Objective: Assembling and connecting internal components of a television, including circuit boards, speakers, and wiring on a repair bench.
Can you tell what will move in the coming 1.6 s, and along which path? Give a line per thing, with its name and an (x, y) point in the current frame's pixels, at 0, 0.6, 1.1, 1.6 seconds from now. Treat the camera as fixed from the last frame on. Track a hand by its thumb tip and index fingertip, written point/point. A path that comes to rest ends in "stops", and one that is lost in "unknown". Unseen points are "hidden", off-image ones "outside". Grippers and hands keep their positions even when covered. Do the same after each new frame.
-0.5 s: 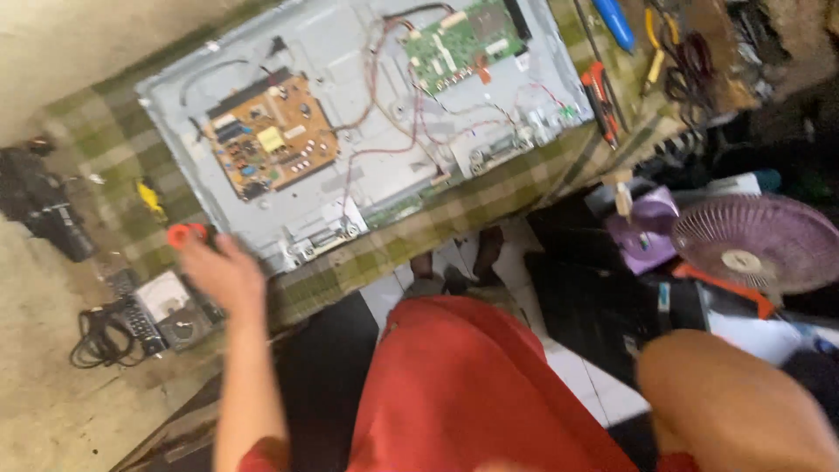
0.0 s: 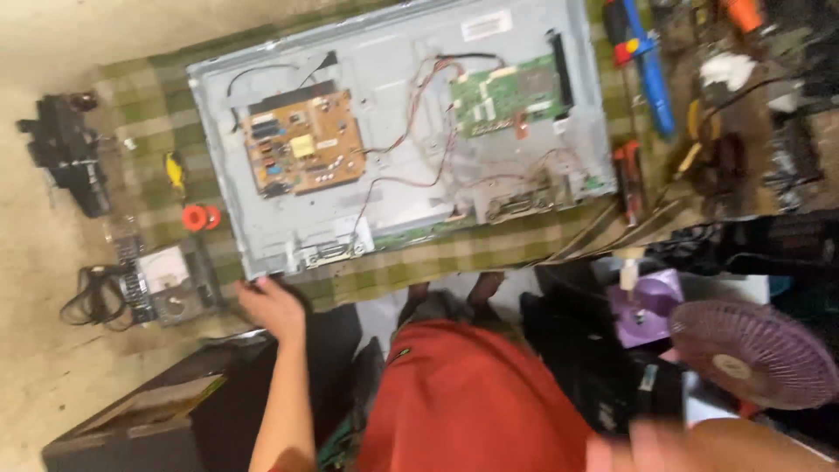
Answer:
open television panel with circuit boards: (400, 138) (400, 138) (393, 133) (381, 139)
left hand: (268, 279)/(247, 279) (260, 283)/(271, 288) (235, 275)/(246, 276) (228, 272)/(241, 280)
right hand: (638, 183)/(602, 142) (640, 176)/(641, 142) (642, 147)/(638, 174) (642, 159)/(635, 176)

